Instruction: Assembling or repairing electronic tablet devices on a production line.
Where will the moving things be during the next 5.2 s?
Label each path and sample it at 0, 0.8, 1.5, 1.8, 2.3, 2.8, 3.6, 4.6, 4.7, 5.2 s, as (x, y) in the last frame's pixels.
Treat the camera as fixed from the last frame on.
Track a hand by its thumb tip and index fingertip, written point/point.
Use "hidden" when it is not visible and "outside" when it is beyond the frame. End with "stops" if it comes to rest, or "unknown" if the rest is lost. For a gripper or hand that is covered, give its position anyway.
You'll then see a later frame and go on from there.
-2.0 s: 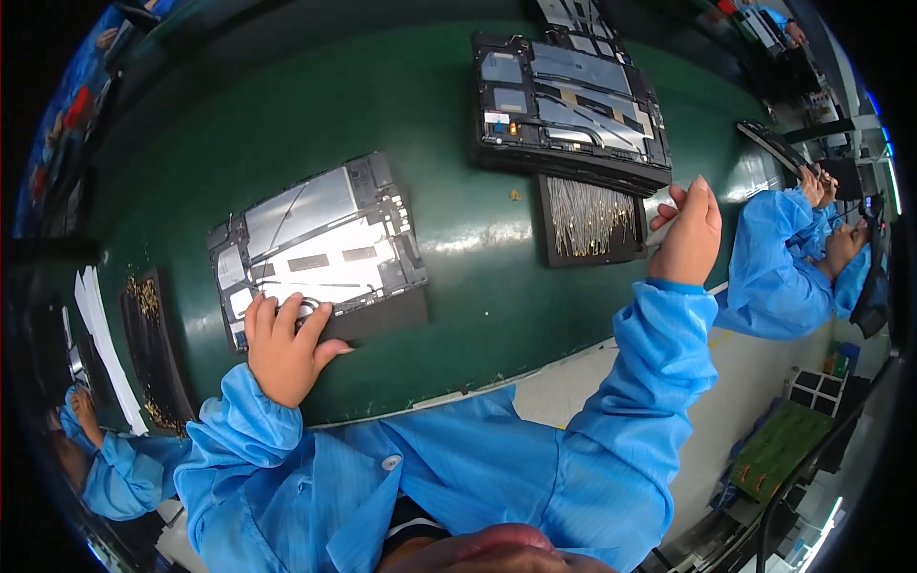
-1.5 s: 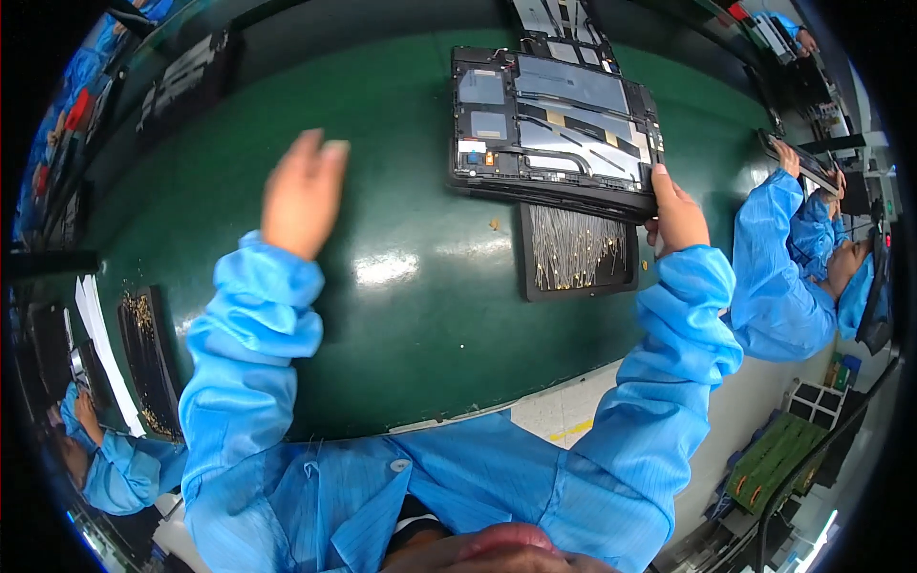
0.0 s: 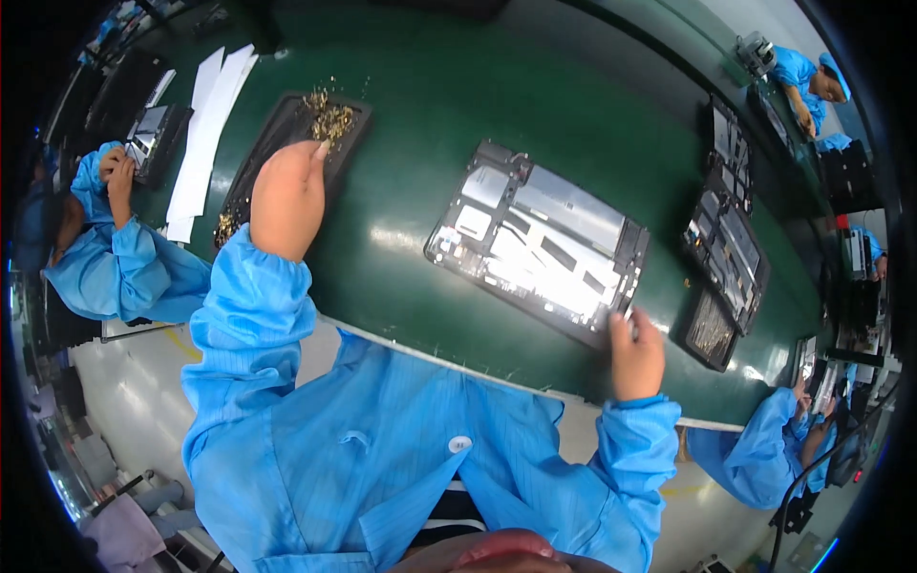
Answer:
white pointed pressing tool: (628, 312) (515, 378) (529, 282) (524, 280) (519, 268) (522, 269) (490, 229) hidden hidden hidden
thin black antenna cable: (321, 149) (398, 277) (390, 253) (393, 254) (421, 260) (452, 284) hidden (539, 197) stops
left hand: (322, 150)/(319, 153) (456, 330)/(484, 313) (460, 285)/(481, 273) (465, 289)/(479, 271) (442, 272)/(435, 265) (450, 310)/(451, 306) (454, 284)/(459, 287) (456, 271)/(455, 284) (448, 269)/(448, 283) (469, 286)/(458, 290)
right hand: (615, 318)/(639, 301) (497, 320)/(484, 334) (565, 267)/(550, 252) (554, 266)/(536, 253) (558, 231)/(544, 228) (562, 229)/(543, 219) (471, 232)/(480, 232) (714, 337)/(721, 335) (706, 328)/(711, 325) (736, 358)/(736, 359)

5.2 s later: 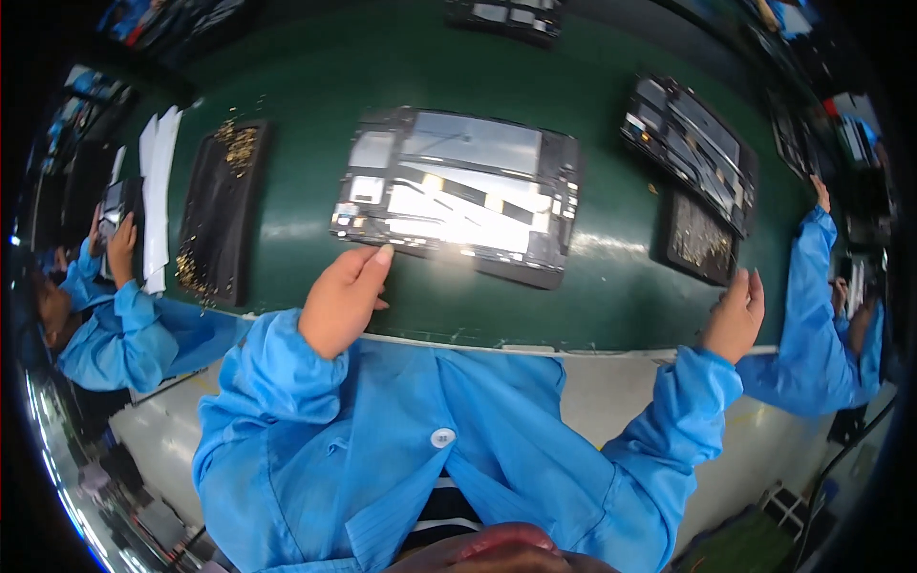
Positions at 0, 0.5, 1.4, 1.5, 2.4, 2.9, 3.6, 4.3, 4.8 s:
open tablet chassis on foam pad: (458, 186) (458, 186) (458, 186) (458, 186) (458, 186) (458, 186) (461, 190) (413, 44) outside
open tablet chassis on foam pad: (504, 13) hidden hidden hidden hidden hidden outside outside (386, 207)
white pointed pressing tool: hidden (543, 354) (533, 248) (531, 248) (520, 248) (575, 254) (571, 359) (532, 160) hidden
thin gray antenna cable: hidden (506, 303) (495, 255) (495, 255) (497, 256) hidden hidden hidden hidden
left hand: (387, 253)/(390, 260) (476, 313)/(491, 298) (470, 261)/(484, 250) (470, 261)/(484, 250) (472, 263)/(483, 255) (376, 177)/(376, 154) (322, 7)/(335, 22) (227, 15)/(257, 5) (303, 219)/(329, 211)
right hand: (743, 273)/(745, 274) (520, 308)/(518, 288) (572, 219)/(574, 195) (565, 222)/(568, 197) (539, 221)/(536, 218) (603, 204)/(592, 192) (559, 290)/(552, 300) (517, 91)/(509, 119) (465, 351)/(465, 340)

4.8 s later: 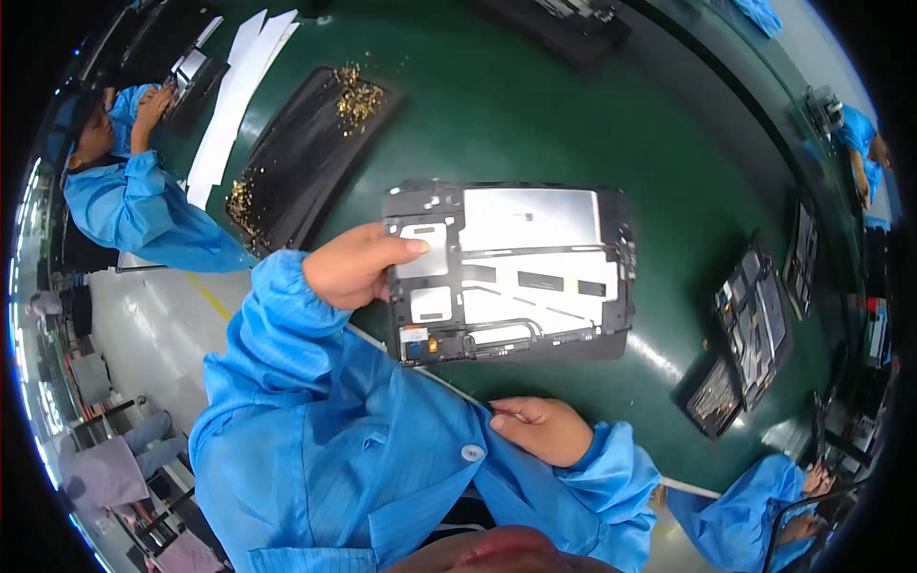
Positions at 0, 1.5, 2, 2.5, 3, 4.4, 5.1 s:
open tablet chassis on foam pad: (509, 272) (541, 272) stops
white pointed pressing tool: hidden (520, 376) (512, 397) (537, 331) (531, 329) (513, 330) hidden
thin black antenna cable: hidden (412, 221) (489, 333) (491, 320) (492, 319) (413, 303) hidden
left hand: (421, 237)/(445, 235) (395, 235)/(405, 221) (460, 345)/(482, 332) (466, 329)/(482, 319) (464, 335)/(481, 317) (378, 290)/(385, 283) (444, 344)/(451, 338)
right hand: (501, 415)/(498, 398) (524, 289)/(500, 272) (516, 332)/(493, 342) (589, 316)/(578, 281) (574, 321)/(546, 300) (566, 293)/(550, 278) (485, 298)/(492, 277)

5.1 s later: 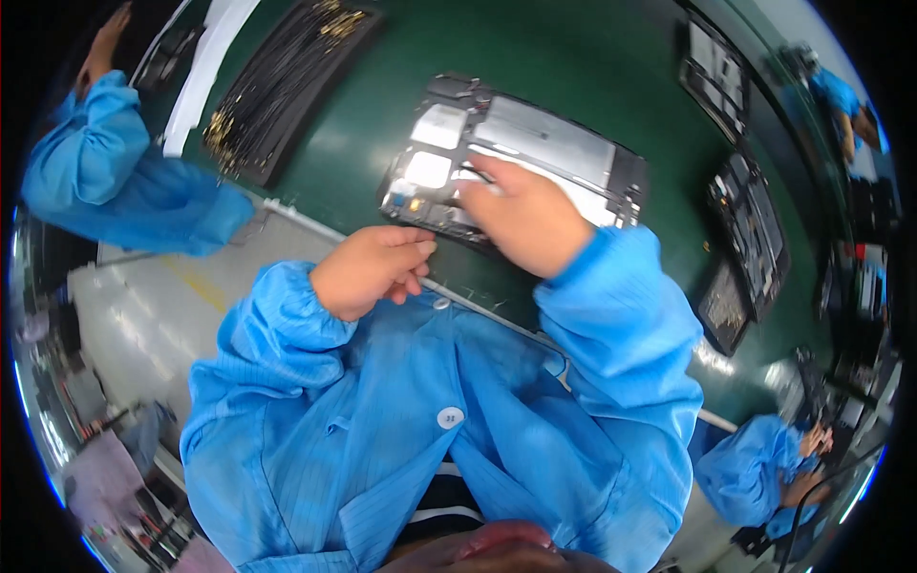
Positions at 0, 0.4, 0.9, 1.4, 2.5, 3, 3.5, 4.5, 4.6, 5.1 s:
open tablet chassis on foam pad: (516, 165) (516, 165) (516, 165) (516, 165) (516, 165) (516, 165) (516, 165) (547, 101) (579, 69) (684, 19)
white pointed pressing tool: hidden hidden (660, 357) (575, 343) (598, 263) (589, 250) (637, 278) (620, 256) (654, 227) (619, 215)
thin gray antenna cable: hidden hidden (697, 301) (540, 308) (445, 174) (440, 168) hidden hidden hidden hidden
left hand: (427, 248)/(434, 249) (378, 200)/(386, 228) (390, 183)/(392, 217) (530, 321)/(570, 298) (527, 253)/(540, 240) (520, 249)/(535, 236) (432, 100)/(425, 79) (421, 25)/(455, 45) (414, 37)/(430, 67) (512, 15)/(508, 45)
right hand: (465, 178)/(469, 167) (566, 176)/(555, 174) (695, 305)/(679, 308) (542, 345)/(537, 334) (632, 260)/(640, 239) (611, 247)/(604, 231) (681, 234)/(666, 227) (654, 175)/(637, 176) (696, 144)/(682, 151) (788, 129)/(788, 147)

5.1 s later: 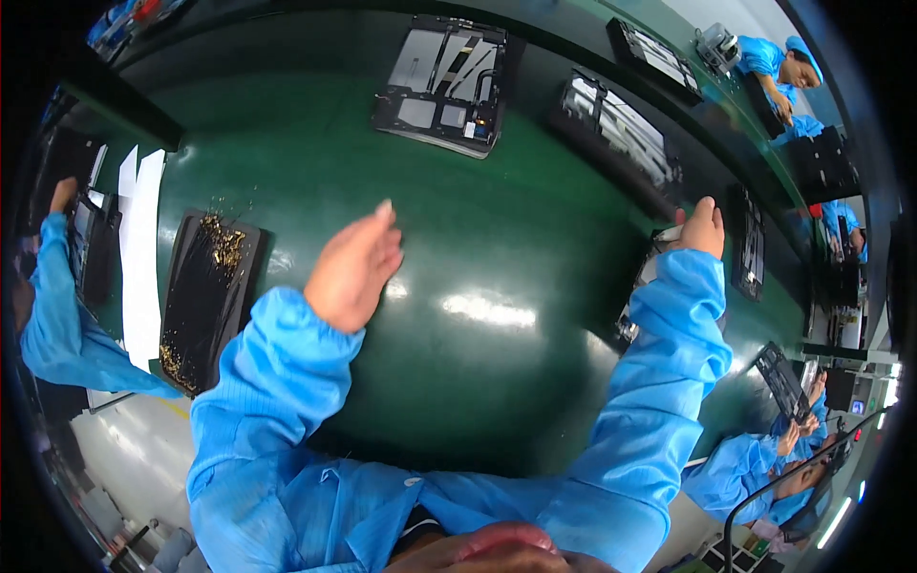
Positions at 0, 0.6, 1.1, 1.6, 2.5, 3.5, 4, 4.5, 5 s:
open tablet chassis on foam pad: (444, 83) (433, 87) (445, 374) (446, 351) stops
white pointed pressing tool: (517, 397) (480, 389) hidden hidden hidden (451, 476) (448, 424) (435, 426) (426, 418)
thin black antenna cable: hidden hidden hidden (215, 295) (329, 426) (314, 425) (306, 422) (304, 420) (383, 425)
left hand: (380, 207)/(391, 217) (386, 84)/(391, 93) (372, 332)/(384, 316) (214, 301)/(212, 301) (272, 425)/(272, 425) (394, 437)/(404, 435) (387, 422)/(394, 417) (389, 422)/(393, 414) (385, 438)/(375, 424)
right hand: (711, 197)/(713, 206) (467, 371)/(462, 345) (387, 479)/(375, 464) (383, 453)/(381, 437) (420, 407)/(411, 367) (427, 435)/(417, 437) (479, 402)/(462, 383) (464, 415)/(442, 400) (434, 395)/(432, 385)

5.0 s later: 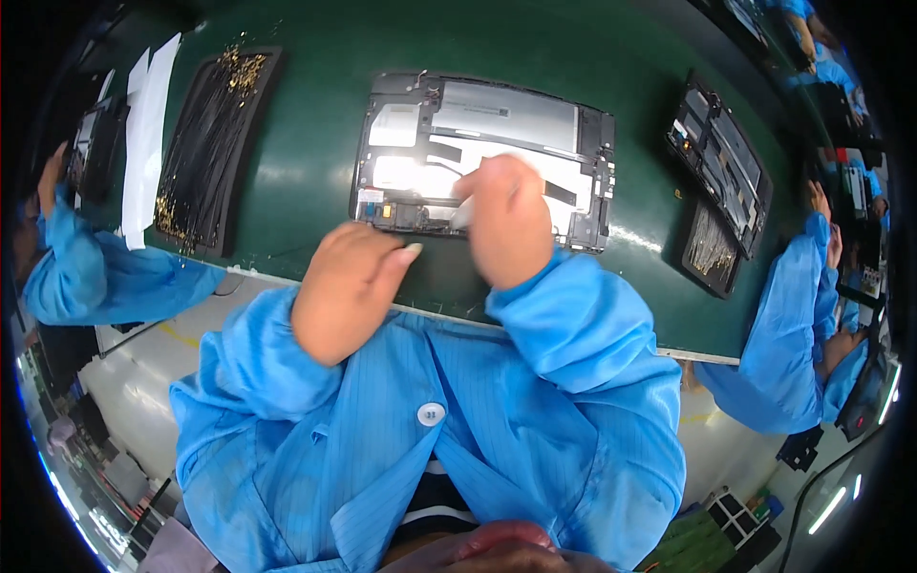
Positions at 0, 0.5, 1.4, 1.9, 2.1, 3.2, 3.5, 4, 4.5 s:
white pointed pressing tool: (463, 215) (489, 201) hidden hidden hidden (584, 241) (578, 240) (597, 267) (611, 290)
thin black antenna cable: (405, 241) hidden hidden hidden hidden hidden hidden hidden (487, 107)
thin gray antenna cable: hidden hidden hidden (726, 275) (694, 274) (530, 235) (528, 236) (535, 233) hidden
left hand: (406, 260)/(396, 241) (387, 274)/(395, 264) (347, 215)/(378, 233) (380, 225)/(395, 237) (425, 279)/(426, 247) (506, 239)/(514, 230) (504, 244)/(513, 233) (502, 250)/(516, 240) (393, 70)/(375, 74)
right hand: (476, 171)/(471, 176) (538, 144)/(511, 144) (680, 208)/(678, 211) (719, 276)/(716, 282) (674, 301)/(673, 301) (637, 230)/(614, 206) (623, 228)/(597, 214) (571, 224)/(559, 222) (595, 225)/(579, 242)

